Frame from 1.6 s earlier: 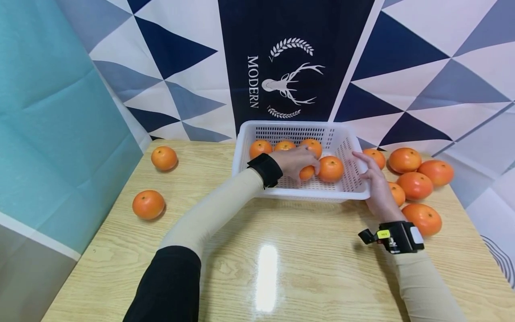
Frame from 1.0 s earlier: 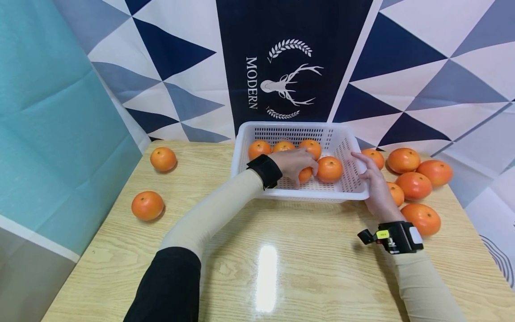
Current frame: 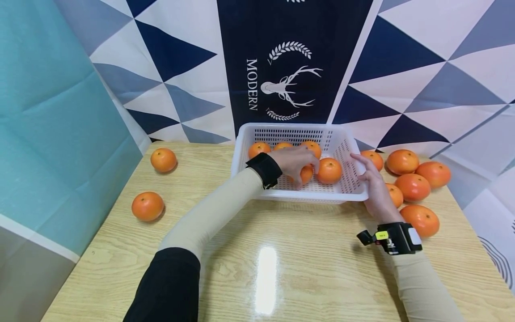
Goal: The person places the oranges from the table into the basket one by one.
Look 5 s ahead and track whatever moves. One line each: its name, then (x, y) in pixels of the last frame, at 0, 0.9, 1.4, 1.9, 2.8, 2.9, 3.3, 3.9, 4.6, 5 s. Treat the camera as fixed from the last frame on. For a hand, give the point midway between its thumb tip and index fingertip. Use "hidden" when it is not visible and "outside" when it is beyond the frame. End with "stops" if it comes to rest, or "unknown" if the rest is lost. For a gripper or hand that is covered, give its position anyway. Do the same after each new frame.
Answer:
left hand: (317, 181) (318, 163) (307, 151) (284, 143) (224, 133) (219, 133) (196, 135) (183, 144) (182, 158) (180, 161)

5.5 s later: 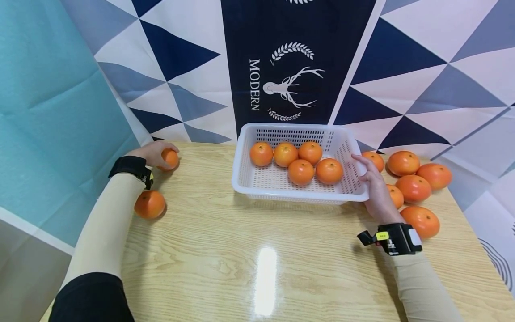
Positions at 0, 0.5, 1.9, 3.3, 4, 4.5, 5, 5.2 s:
orange: (167, 158) (168, 158) (181, 150) (224, 134) (254, 139) (271, 145) (276, 158) (277, 161)
left hand: (181, 160) (182, 160) (196, 151) (240, 135) (269, 141) (285, 151) (289, 162) (289, 166)

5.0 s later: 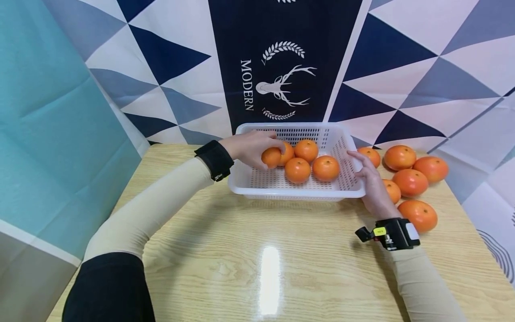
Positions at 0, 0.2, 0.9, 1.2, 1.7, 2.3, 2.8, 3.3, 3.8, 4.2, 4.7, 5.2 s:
orange: (270, 157) (272, 160) (276, 166) (275, 170) stops
left hand: (284, 161) (285, 165) (286, 170) (286, 175) (284, 178) (284, 178) (285, 175) (290, 169) (298, 159) (292, 154) (268, 149) (235, 150)

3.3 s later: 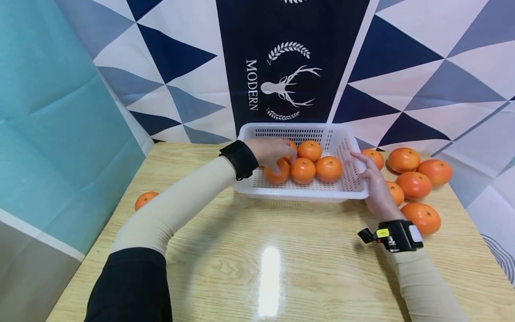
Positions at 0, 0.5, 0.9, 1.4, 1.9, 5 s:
left hand: (294, 170) (302, 159) (296, 154) (272, 149) (239, 149) (166, 209)

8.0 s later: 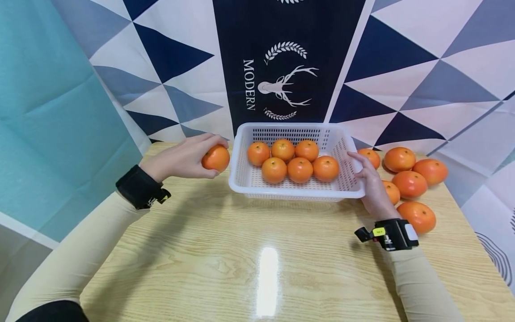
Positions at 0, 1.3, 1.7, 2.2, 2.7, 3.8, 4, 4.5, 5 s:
orange: (215, 158) (254, 163) (256, 169) (256, 175) (257, 176) (259, 179) stops
left hand: (230, 160) (270, 167) (270, 171) (269, 179) (269, 181) (272, 181) (272, 181) (273, 182) (275, 175)

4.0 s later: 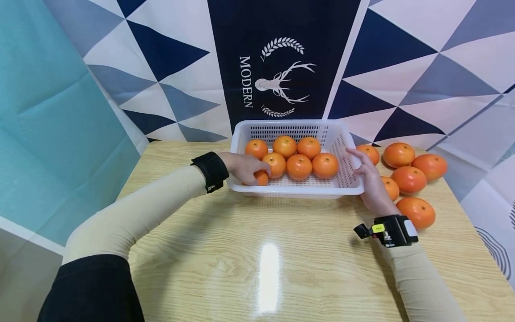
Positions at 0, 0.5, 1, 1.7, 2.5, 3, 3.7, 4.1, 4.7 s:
left hand: (270, 179) (272, 180) (273, 173) (271, 147) (234, 140) (228, 131) (235, 138) (237, 143) (243, 153)

